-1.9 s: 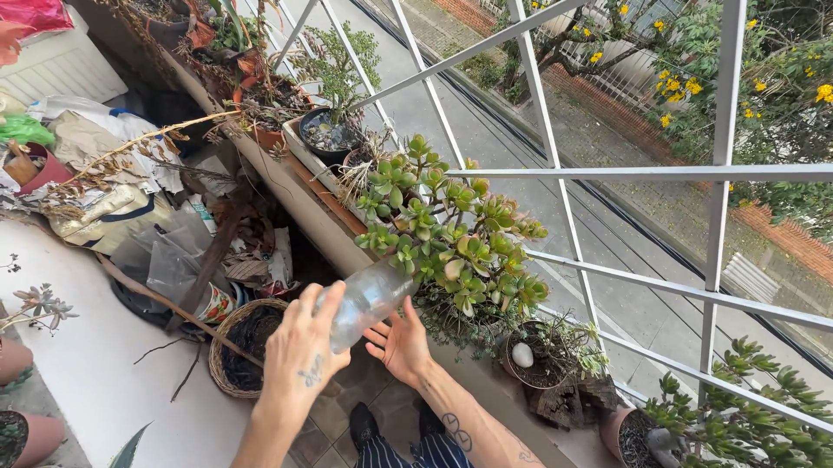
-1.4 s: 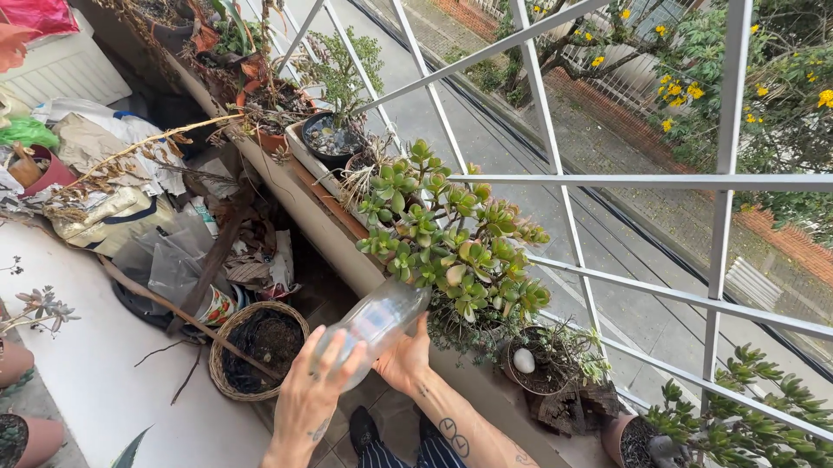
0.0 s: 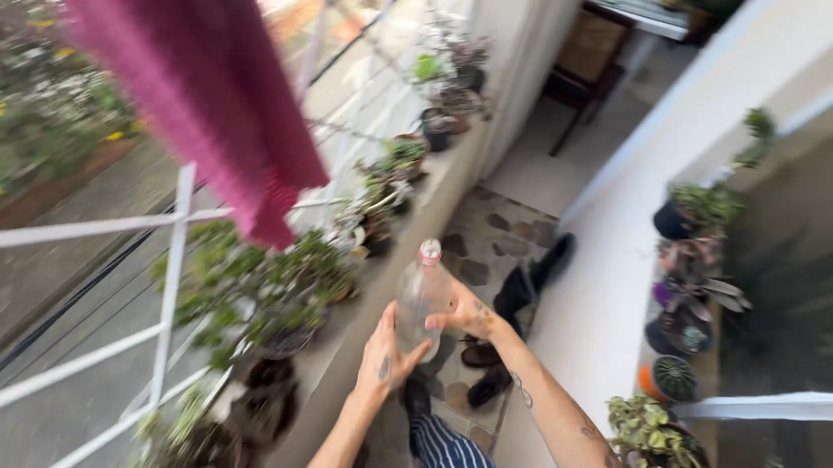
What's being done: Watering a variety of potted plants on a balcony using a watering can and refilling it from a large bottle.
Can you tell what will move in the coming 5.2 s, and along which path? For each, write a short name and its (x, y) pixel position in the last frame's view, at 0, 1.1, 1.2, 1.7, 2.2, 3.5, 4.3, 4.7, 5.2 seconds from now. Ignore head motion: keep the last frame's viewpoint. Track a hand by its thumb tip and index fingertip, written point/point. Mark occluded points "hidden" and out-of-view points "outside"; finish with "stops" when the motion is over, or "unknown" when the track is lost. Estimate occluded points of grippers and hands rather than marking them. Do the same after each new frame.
clear plastic bottle with red neck ring: (423, 304) (585, 90) (590, 75) outside outside outside outside stops
left hand: (429, 344)/(396, 305) (591, 111)/(579, 84) (604, 90)/(591, 64) outside outside outside outside outside outside
right hand: (428, 324)/(419, 269) outside outside outside outside outside outside outside outside

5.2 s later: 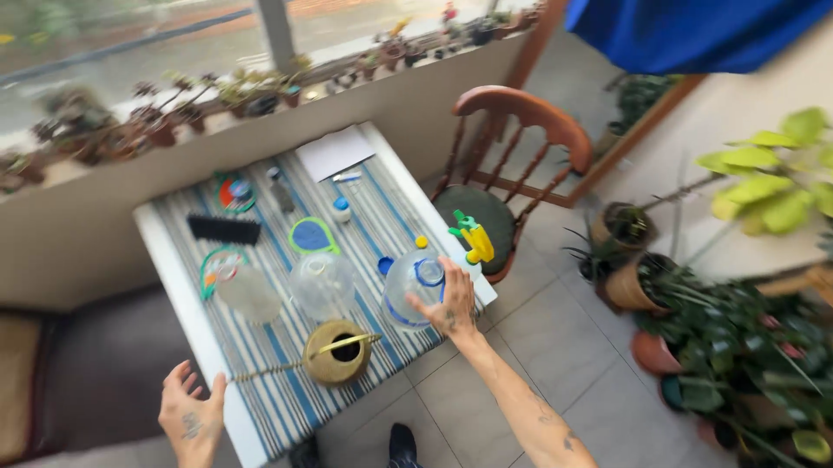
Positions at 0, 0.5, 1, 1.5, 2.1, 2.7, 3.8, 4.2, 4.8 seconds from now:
large water jug with blue label: (416, 291) (431, 307) (382, 446) outside outside (280, 447) (281, 438) (286, 439) (311, 437)
left hand: (218, 376)/(187, 363) (364, 441)/(362, 434) outside outside outside outside outside outside outside
right hand: (407, 297)/(438, 258) (434, 285)/(451, 258) (394, 408)/(404, 381) (324, 383)/(344, 377) (332, 371)/(338, 381) (338, 361)/(323, 377) (353, 366)/(316, 390) (364, 369)/(313, 389) (369, 371)/(329, 388)

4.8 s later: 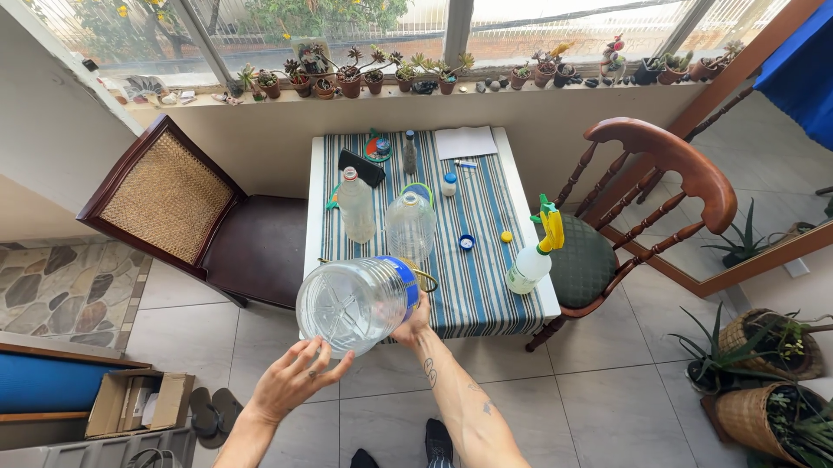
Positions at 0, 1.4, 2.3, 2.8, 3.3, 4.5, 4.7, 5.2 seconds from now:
large water jug with blue label: (358, 302) (478, 306) (479, 248) (478, 248) (478, 248) hidden hidden hidden
brass watering can: (418, 278) (418, 278) (418, 278) (397, 287) (319, 282) outside outside outside
left hand: (317, 348)/(351, 354) (429, 402)/(440, 386) (385, 413)/(388, 406) (354, 446)/(349, 441) (281, 376)/(279, 370) outside outside outside
right hand: (418, 287)/(383, 287) (497, 258)/(499, 247) (466, 272)/(483, 267) (385, 264)/(393, 271) (304, 261)/(314, 272) outside outside outside

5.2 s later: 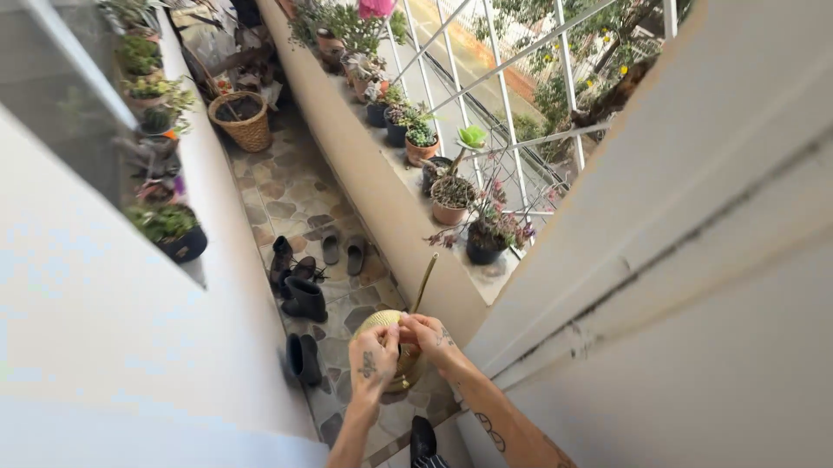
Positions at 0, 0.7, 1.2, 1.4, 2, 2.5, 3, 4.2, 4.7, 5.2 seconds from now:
brass watering can: (388, 350) (396, 210) (376, 191) (373, 187) (365, 197) (379, 197) (368, 197) (394, 214) (397, 217) (392, 221)
left hand: (394, 324)/(403, 337) (416, 176)/(411, 188) (413, 158)/(407, 168) (411, 152)/(407, 158) (405, 162)/(403, 168) (419, 167)/(416, 171) (403, 163)/(401, 167) (432, 196)/(424, 203) (436, 203)/(429, 209) (430, 206)/(424, 211)
right hand: (400, 315)/(399, 333) (433, 219)/(431, 225) (412, 195)/(393, 209) (411, 185)/(399, 202) (404, 197)/(392, 213) (418, 196)/(405, 212) (407, 193)/(394, 213) (425, 235)/(405, 239) (428, 235)/(405, 240) (424, 241)/(402, 246)

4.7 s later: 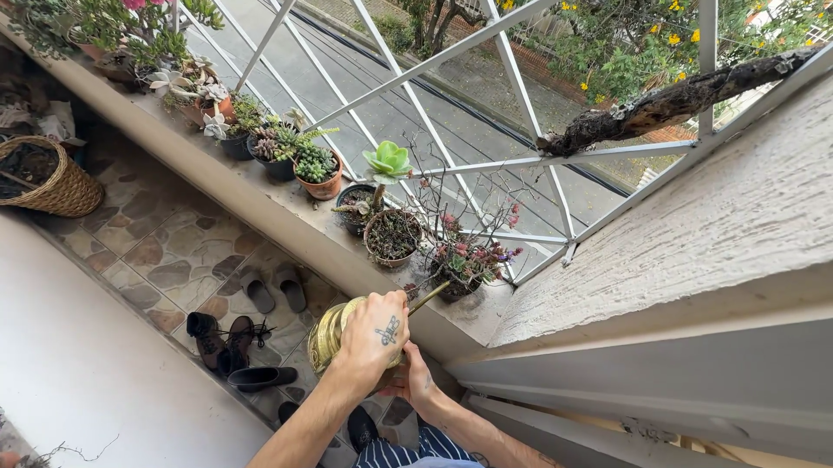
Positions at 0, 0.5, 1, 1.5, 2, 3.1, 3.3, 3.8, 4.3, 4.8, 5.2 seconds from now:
brass watering can: (355, 343) (350, 348) (352, 350) (346, 353) (341, 342) (289, 285) (286, 285) (279, 292) (267, 292) (260, 243) (241, 235)
left hand: (400, 308)/(395, 321) (394, 314)/(389, 324) (392, 316)/(384, 323) (372, 321)/(368, 331) (353, 312)/(346, 324) (309, 229)/(311, 231) (305, 230)/(307, 231) (299, 234)/(301, 241) (283, 237)/(283, 244) (261, 183)/(266, 191) (244, 173)/(246, 177)
right hand: (404, 340)/(377, 356) (401, 345)/(375, 363) (404, 346)/(378, 353) (392, 345)/(370, 357) (382, 328)/(373, 333) (332, 250)/(339, 277) (330, 252)/(337, 276) (321, 259)/(329, 283) (315, 263)/(312, 273) (288, 207)/(300, 226) (270, 194)/(287, 217)

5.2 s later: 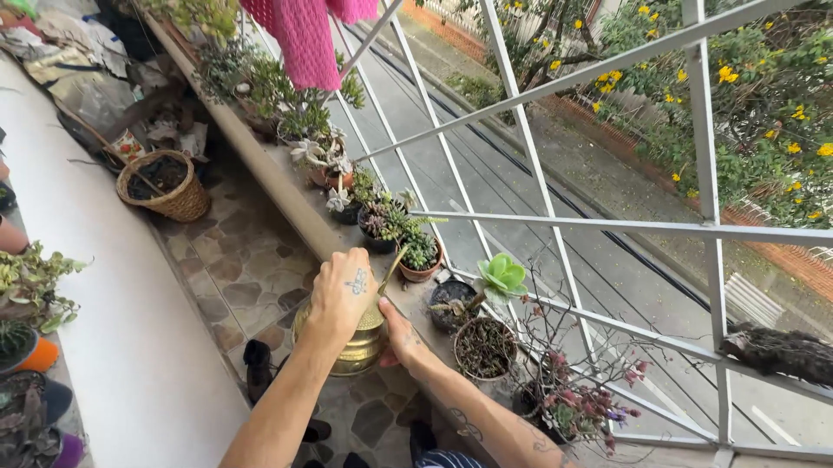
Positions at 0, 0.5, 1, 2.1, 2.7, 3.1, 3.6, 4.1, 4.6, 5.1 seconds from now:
brass watering can: (341, 333) (338, 342) (342, 331) (313, 286) (312, 302) (327, 286) (314, 285) (306, 246) (299, 250) (295, 248)
left hand: (362, 275)/(362, 277) (365, 287)/(364, 284) (360, 276)/(364, 278) (338, 238)/(334, 231) (337, 249)/(335, 245) (349, 238)/(347, 233) (333, 236)/(327, 231) (325, 191)/(319, 189) (316, 187)/(314, 189) (315, 181)/(316, 185)
right hand: (378, 296)/(382, 310) (382, 312)/(374, 325) (384, 303)/(373, 313) (348, 253)/(346, 285) (343, 265)/(352, 294) (360, 251)/(368, 281) (340, 247)/(349, 272) (335, 206)/(340, 242) (331, 212)/(334, 246) (330, 210)/(333, 242)

